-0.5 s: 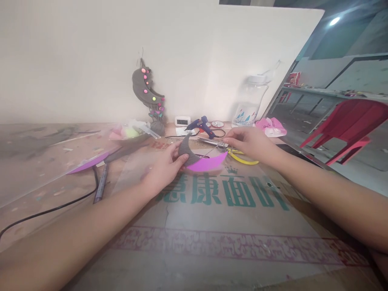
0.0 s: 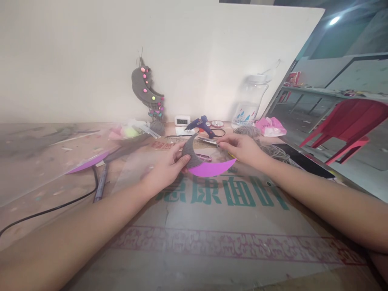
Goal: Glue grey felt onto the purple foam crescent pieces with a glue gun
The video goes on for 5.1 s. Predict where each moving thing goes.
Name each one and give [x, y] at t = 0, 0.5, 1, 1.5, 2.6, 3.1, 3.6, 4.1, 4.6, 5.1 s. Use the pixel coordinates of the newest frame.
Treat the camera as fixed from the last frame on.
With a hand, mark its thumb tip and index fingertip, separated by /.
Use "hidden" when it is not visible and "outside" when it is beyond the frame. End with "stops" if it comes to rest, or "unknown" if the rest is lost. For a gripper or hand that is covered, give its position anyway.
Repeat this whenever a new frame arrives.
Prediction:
purple foam crescent half wrapped in grey: [196, 165] [195, 163] [194, 162] [196, 158] [195, 158] [195, 159] [192, 156] stops
dark blue glue gun: [201, 124] [201, 124] [201, 124] [201, 124] [200, 123] [204, 110] [233, 138] [226, 161] [223, 163] [223, 165]
left hand: [192, 156]/[194, 143] [188, 153]/[192, 148] [190, 154]/[192, 143] [191, 152]/[190, 161] [189, 151]/[185, 170] [189, 152]/[185, 169] [186, 151]/[183, 168] stops
right hand: [222, 143]/[221, 144] [210, 168]/[200, 153] [205, 159]/[201, 157] [200, 162]/[204, 169] [204, 130]/[205, 125] [204, 121]/[207, 121] [221, 148]/[223, 148] [217, 170]/[220, 169] [214, 173]/[221, 170] [213, 176]/[220, 171]

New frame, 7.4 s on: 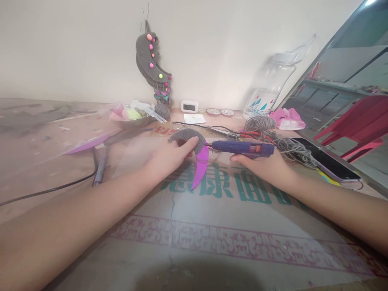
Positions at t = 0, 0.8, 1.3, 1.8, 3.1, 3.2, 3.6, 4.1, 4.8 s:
purple foam crescent half wrapped in grey: [201, 145] [204, 146] [202, 145] [205, 147] [202, 147] [203, 149] [205, 150] [206, 154] [209, 158]
dark blue glue gun: [243, 149] [244, 145] [261, 129] [219, 93] [211, 110] stops
left hand: [198, 138]/[191, 155] [198, 138]/[192, 155] [197, 137]/[190, 155] [199, 140]/[192, 157] [197, 139]/[192, 157] [198, 142]/[192, 157] [199, 144]/[193, 159] [205, 147]/[194, 163] [207, 150]/[197, 165]
right hand: [229, 157]/[237, 150] [231, 152]/[236, 146] [251, 136]/[243, 143] [222, 98]/[221, 94] [218, 157]/[217, 162] [219, 155]/[217, 159] [221, 149]/[219, 152] stops

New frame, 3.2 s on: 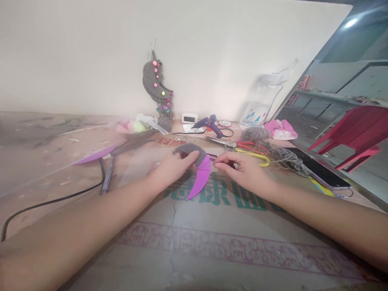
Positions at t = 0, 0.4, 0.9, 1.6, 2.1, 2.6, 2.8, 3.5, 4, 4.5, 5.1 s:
purple foam crescent half wrapped in grey: [202, 159] [203, 160] [205, 163] [207, 167] [207, 168] [206, 161] [205, 158] [213, 156] [218, 165] stops
left hand: [197, 152]/[192, 167] [198, 155]/[193, 169] [204, 157]/[194, 172] [205, 160]/[196, 174] [207, 162]/[198, 176] unknown
right hand: [216, 165]/[215, 168] [218, 159]/[217, 161] [217, 160]/[215, 161] [217, 159]/[216, 161] [218, 160]/[216, 162] [225, 151]/[221, 145] [218, 160]/[218, 168] [218, 155]/[218, 162] [216, 160]/[222, 166] [223, 150]/[224, 160] [221, 153]/[222, 159]

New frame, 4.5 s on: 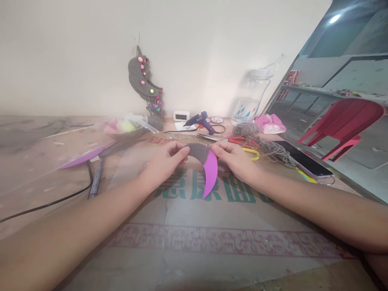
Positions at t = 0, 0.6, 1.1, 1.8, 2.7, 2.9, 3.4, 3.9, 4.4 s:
purple foam crescent half wrapped in grey: [207, 157] [208, 160] [203, 149] [204, 153] [207, 144] [205, 148] [205, 148] [201, 153] [201, 160]
left hand: [189, 149]/[185, 157] [191, 151]/[187, 159] [184, 144]/[183, 154] [184, 144]/[186, 163] [190, 135]/[183, 144] [188, 141]/[182, 150] [184, 148]/[181, 146] [180, 145]/[180, 151] [186, 150]/[185, 157]
right hand: [212, 146]/[214, 156] [211, 149]/[212, 155] [208, 150]/[211, 159] [209, 150]/[210, 159] [211, 148]/[212, 157] [209, 152]/[211, 160] [212, 151]/[212, 160] [206, 158]/[209, 165] [213, 150]/[214, 147]

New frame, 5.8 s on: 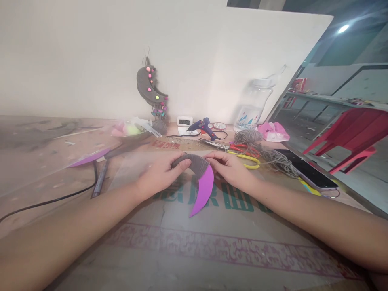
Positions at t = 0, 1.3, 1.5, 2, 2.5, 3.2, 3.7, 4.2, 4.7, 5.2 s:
purple foam crescent half wrapped in grey: [204, 171] [203, 168] [202, 163] [204, 163] [203, 166] [200, 161] [204, 153] [209, 144] [198, 158] [190, 156]
left hand: [189, 161]/[189, 167] [189, 160]/[187, 166] [187, 157]/[186, 164] [188, 159]/[188, 148] [187, 160]/[194, 149] [182, 152]/[180, 164] [184, 152]/[184, 140] [182, 150]/[178, 155] [186, 156]/[183, 170] [181, 149]/[181, 158]
right hand: [207, 160]/[204, 163] [207, 162]/[211, 171] [208, 158]/[213, 171] [206, 159]/[211, 168] [205, 162]/[210, 171] [203, 167]/[205, 175] [207, 160]/[210, 169] [212, 153]/[214, 168] [208, 164]/[202, 160] [215, 156]/[219, 167]

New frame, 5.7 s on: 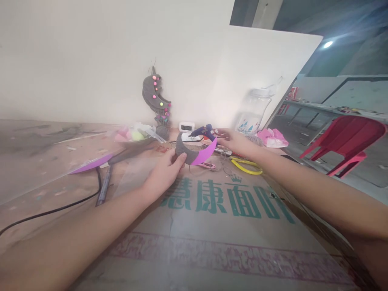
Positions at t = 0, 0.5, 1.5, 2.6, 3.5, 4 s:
dark blue glue gun: [205, 131] [207, 128] [225, 168] [221, 174] [221, 173] [225, 169]
right hand: [217, 141]/[216, 132] [209, 137]/[210, 132] [220, 176]/[221, 169] [215, 180]/[221, 176] [216, 180]/[221, 174] [217, 175]/[224, 166]

